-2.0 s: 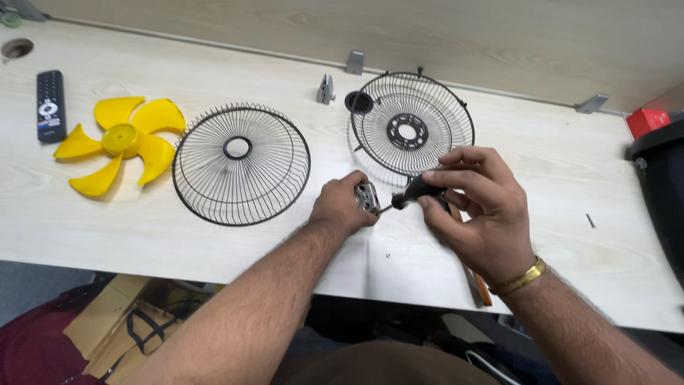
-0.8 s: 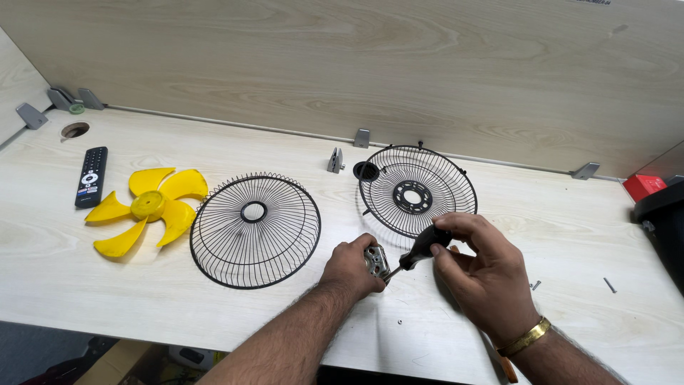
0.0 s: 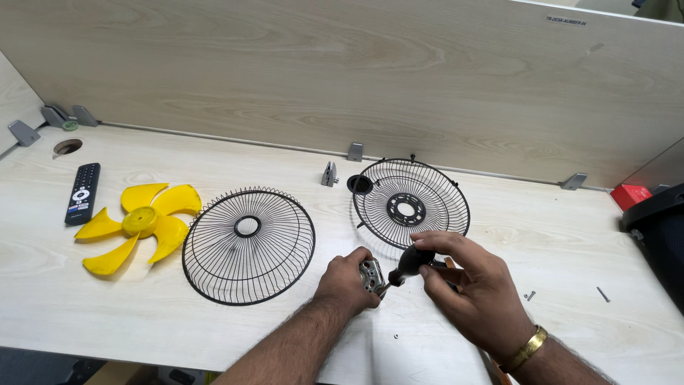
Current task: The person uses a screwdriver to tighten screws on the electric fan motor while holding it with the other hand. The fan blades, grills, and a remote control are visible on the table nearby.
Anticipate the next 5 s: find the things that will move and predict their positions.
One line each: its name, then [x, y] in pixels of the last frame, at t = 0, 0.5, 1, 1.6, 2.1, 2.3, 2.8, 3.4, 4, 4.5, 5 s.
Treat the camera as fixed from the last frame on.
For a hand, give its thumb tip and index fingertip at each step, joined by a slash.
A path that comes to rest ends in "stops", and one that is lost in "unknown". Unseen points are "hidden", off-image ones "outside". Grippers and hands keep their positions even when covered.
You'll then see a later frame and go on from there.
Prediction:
black-handled screwdriver: [404, 269] [407, 268] [408, 268] [402, 270] [406, 267] [416, 271] [469, 284] [445, 308] [445, 301] [446, 302] [470, 339]
right hand: [424, 270]/[415, 247] [427, 271]/[427, 244] [421, 269]/[428, 252] [409, 276]/[416, 262] [417, 272]/[428, 244] [438, 268]/[449, 244] [485, 268]/[489, 246] [459, 283]/[456, 263] [460, 280]/[465, 260] [458, 282]/[463, 262] [455, 278]/[438, 277]

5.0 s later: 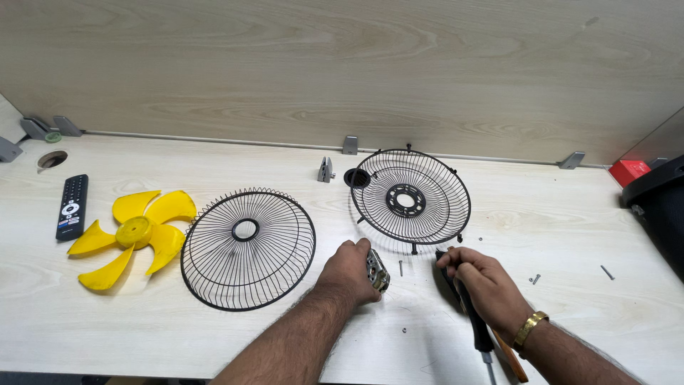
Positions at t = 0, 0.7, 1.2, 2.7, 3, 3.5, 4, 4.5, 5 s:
metal fan motor: [375, 272] [384, 294] stops
black-handled screwdriver: [477, 327] [453, 348] [454, 348] [455, 348] [457, 347] [458, 343] [459, 347] [462, 350] [464, 354]
left hand: [379, 302]/[362, 252] [397, 304]/[370, 274] stops
right hand: [458, 267]/[441, 267] [405, 325]/[405, 280] [409, 315]/[402, 286] [420, 326]/[404, 288] [422, 328]/[402, 290] [423, 325]/[403, 285] [424, 328]/[403, 286] [427, 334]/[405, 285] [422, 329]/[403, 286]

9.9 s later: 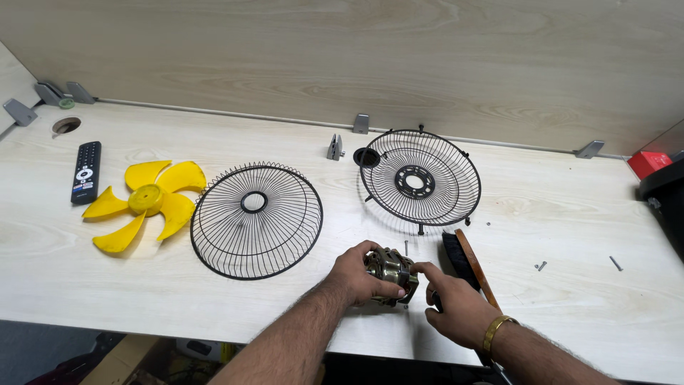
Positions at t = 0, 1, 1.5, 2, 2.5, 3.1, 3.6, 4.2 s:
black-handled screwdriver: [472, 342] [474, 341] [475, 339] [477, 341] [486, 349] [475, 343] stops
right hand: [430, 312]/[413, 269] [429, 313]/[412, 269] [429, 311]/[411, 267] [430, 309]/[412, 269] [442, 322]/[420, 278] [428, 315]/[412, 271] stops

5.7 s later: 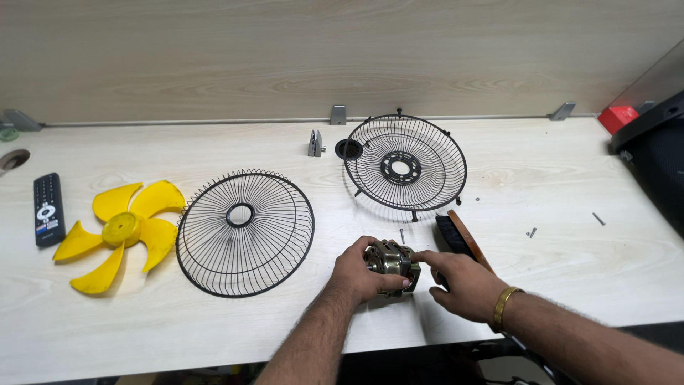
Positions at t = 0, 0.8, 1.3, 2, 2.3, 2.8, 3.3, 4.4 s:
right hand: [431, 293]/[410, 255] [434, 292]/[417, 256] [436, 296]/[417, 259] [435, 296]/[415, 258] [438, 297]/[415, 259] [438, 295]/[414, 259] [438, 295]/[417, 261] [417, 269]/[415, 265]

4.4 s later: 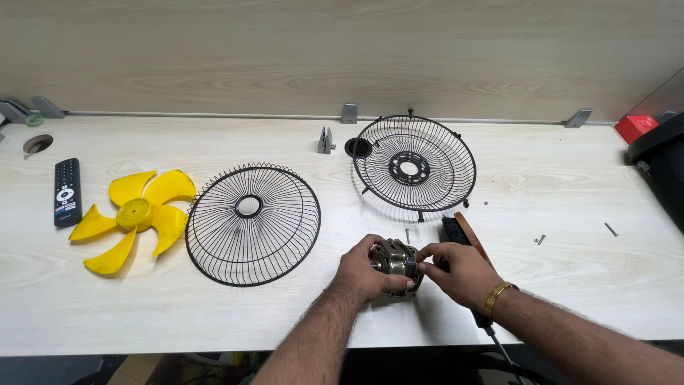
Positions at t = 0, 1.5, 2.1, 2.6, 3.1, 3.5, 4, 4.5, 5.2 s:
black-handled screwdriver: [478, 313] [471, 317] [469, 315] [471, 315] [467, 317] [467, 320] stops

